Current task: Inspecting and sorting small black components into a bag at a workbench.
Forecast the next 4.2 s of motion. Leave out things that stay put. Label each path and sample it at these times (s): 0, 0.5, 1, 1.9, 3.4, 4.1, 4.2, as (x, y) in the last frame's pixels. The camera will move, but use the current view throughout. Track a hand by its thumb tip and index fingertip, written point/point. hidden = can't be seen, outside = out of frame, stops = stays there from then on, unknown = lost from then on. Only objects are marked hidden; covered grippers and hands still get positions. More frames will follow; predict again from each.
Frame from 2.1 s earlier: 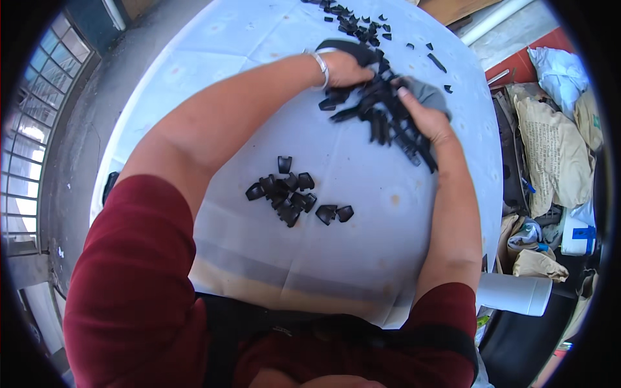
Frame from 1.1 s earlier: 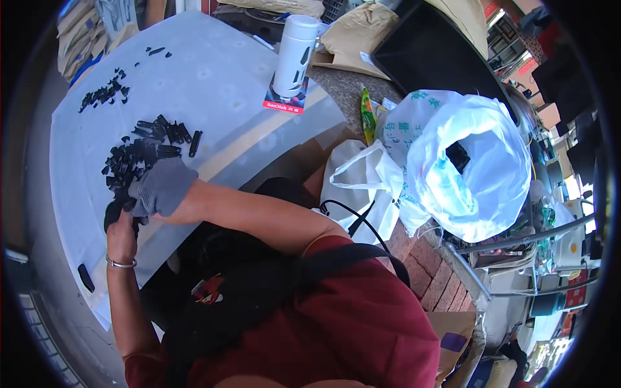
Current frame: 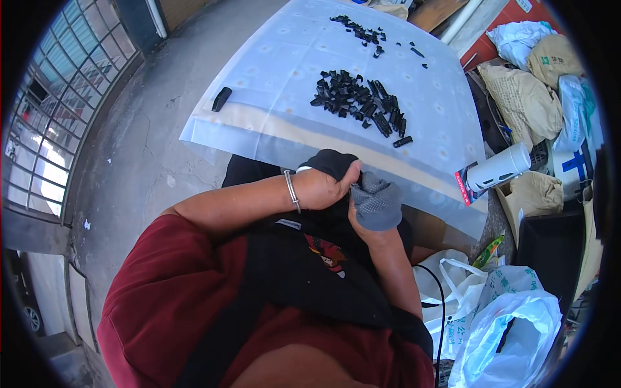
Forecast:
long black plastic clip piece: hidden (404, 138) (399, 143) hidden (361, 166) hidden hidden
left hand: (359, 166)/(351, 171) (340, 113)/(340, 110) (333, 116)/(335, 108) (324, 166)/(330, 154) (356, 143)/(351, 154) (343, 122)/(337, 118) (344, 118)/(340, 114)
right hand: (354, 188)/(356, 184) (411, 150)/(407, 141) (400, 152)/(403, 143) (343, 169)/(349, 155) (364, 178)/(367, 169) (413, 149)/(411, 137) (420, 145)/(418, 134)

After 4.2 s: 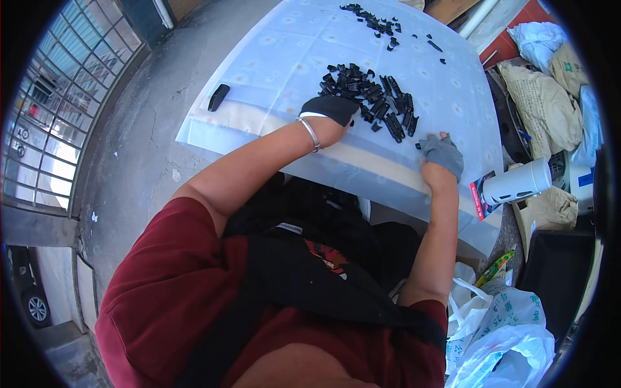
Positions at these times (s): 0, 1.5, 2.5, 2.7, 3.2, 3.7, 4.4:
long black plastic clip piece: (419, 145) (362, 171) hidden hidden hidden hidden hidden
long black plastic clip piece: hidden (394, 127) (394, 119) (392, 132) (386, 146) (360, 149) (364, 167)
left hand: (350, 118)/(346, 113) (360, 147)/(353, 154) (377, 126)/(376, 116) (366, 127)/(372, 120) (346, 122)/(345, 114) (350, 135)/(350, 145) (360, 169)/(359, 173)
right hand: (433, 150)/(431, 136) (363, 188)/(367, 180) (395, 133)/(398, 126) (395, 150)/(398, 144) (397, 148)/(396, 143) (361, 157)/(366, 155) (367, 175)/(369, 171)

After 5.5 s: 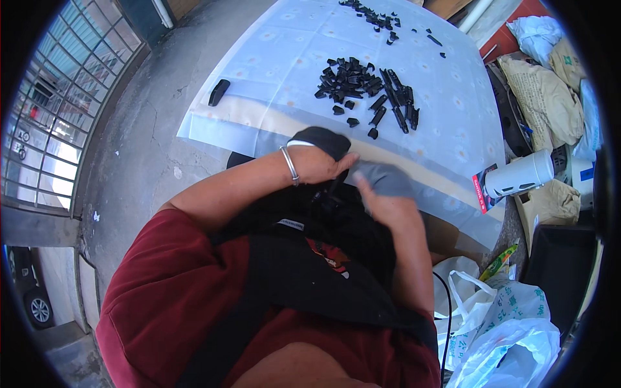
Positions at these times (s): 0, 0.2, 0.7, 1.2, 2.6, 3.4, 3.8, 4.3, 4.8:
long black plastic clip piece: (400, 119) (400, 115) (392, 124) (384, 141) hidden hidden hidden hidden hidden
long black plastic clip piece: hidden hidden hidden hidden (398, 116) (379, 133) (370, 141) (351, 163) (357, 168)
small black plastic cap: hidden hidden hidden hidden (352, 120) (352, 104) (343, 143) (347, 152) (352, 161)
left hand: (353, 159)/(339, 152) (373, 136)/(374, 133) (363, 131)/(379, 117) (357, 144)/(350, 140) (365, 155)/(358, 161) (349, 127)/(351, 121) (341, 149)/(351, 131) (355, 157)/(358, 158) (353, 154)/(347, 157)
right hand: (366, 175)/(367, 165) (406, 129)/(405, 121) (402, 135)/(397, 126) (386, 150)/(385, 139) (361, 175)/(364, 167) (392, 134)/(392, 129) (376, 156)/(375, 149) (347, 176)/(350, 163) (360, 179)/(362, 166)

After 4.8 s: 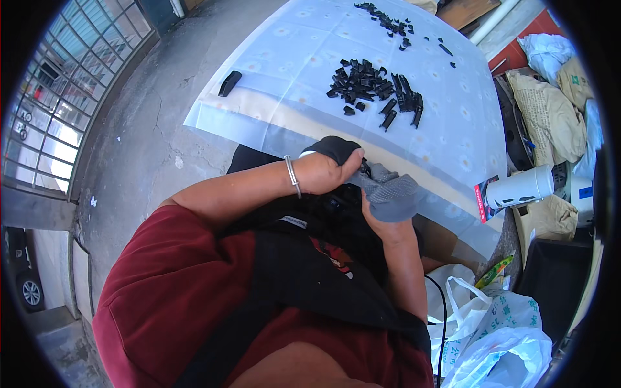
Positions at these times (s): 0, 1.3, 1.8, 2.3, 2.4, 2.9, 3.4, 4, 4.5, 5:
long black plastic clip piece: (388, 120) (383, 147) (367, 157) (372, 161) (367, 162) hidden hidden hidden hidden hidden
long black plastic clip piece: hidden (387, 107) (387, 107) (387, 107) (387, 107) (387, 107) (383, 118) (375, 134) (370, 150) (360, 156)
small black plastic cap: (349, 111) (349, 118) (355, 133) (361, 152) (362, 155) hidden hidden hidden hidden hidden
left hand: (361, 155)/(354, 158) (346, 114)/(346, 107) (369, 149)/(369, 168) (362, 142)/(361, 146) (362, 145)/(359, 149) (350, 157)/(342, 155) (340, 104)/(344, 98) (346, 125)/(349, 115) (349, 134)/(344, 129) (355, 137)/(353, 149)
right hand: (366, 180)/(368, 168) (385, 157)/(389, 149) (365, 166)/(368, 158) (374, 172)/(378, 164) (373, 176)/(376, 167) (351, 180)/(356, 166) (385, 129)/(389, 118) (379, 140)/(380, 135) (363, 157)/(370, 145) (363, 171)/(368, 164)

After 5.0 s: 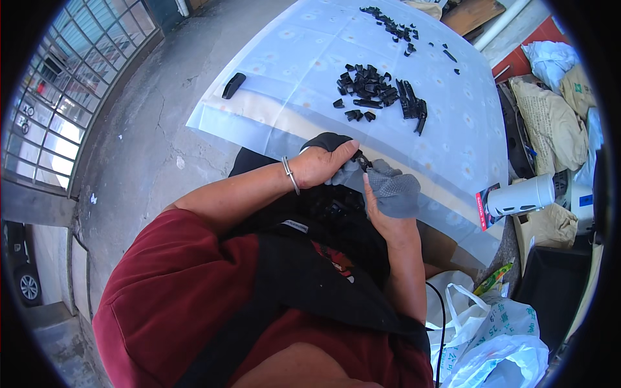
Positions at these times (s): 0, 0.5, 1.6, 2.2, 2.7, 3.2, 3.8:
long black plastic clip piece: hidden hidden (396, 123) (373, 134) (368, 158) (363, 164) (363, 168)
left hand: (359, 143)/(357, 154) (353, 165)/(346, 168) (334, 114)/(335, 107) (375, 135)/(376, 145) (360, 158)/(360, 161) (360, 160)/(349, 173) (361, 148)/(360, 155)
right hand: (366, 177)/(371, 170) (348, 185)/(352, 172) (404, 127)/(404, 114) (374, 153)/(378, 141) (364, 165)/(370, 157) (357, 175)/(363, 169) (363, 181)/(367, 173)

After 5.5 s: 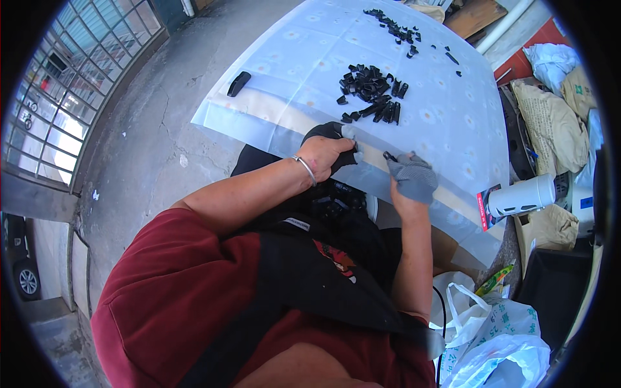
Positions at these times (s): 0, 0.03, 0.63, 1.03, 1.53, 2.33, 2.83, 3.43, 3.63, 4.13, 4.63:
long black plastic clip piece: (390, 157) (390, 155) (354, 163) (360, 161) (372, 161) hidden hidden hidden hidden hidden hidden
long black plastic clip piece: hidden hidden hidden hidden hidden hidden hidden (401, 149) (374, 151) (368, 160) hidden
small black plastic cap: hidden hidden hidden hidden hidden hidden (350, 118) (347, 123) (360, 142) (357, 152) hidden
left hand: (356, 138)/(357, 142) (357, 138)/(359, 142) (358, 158)/(356, 159) (363, 156)/(361, 158) (355, 151)/(356, 159) (348, 135)/(340, 128) (341, 122)/(346, 118) (343, 122)/(336, 120) (357, 143)/(354, 150) (359, 139)/(360, 150) (361, 159)/(353, 163)
right hand: (391, 166)/(395, 161) (389, 168)/(393, 163) (359, 172)/(360, 166) (364, 172)/(366, 170) (368, 173)/(369, 170) (371, 157)/(377, 152) (393, 142)/(390, 129) (402, 158)/(406, 150) (373, 163)/(378, 149) (372, 171)/(374, 166) (353, 180)/(356, 172)

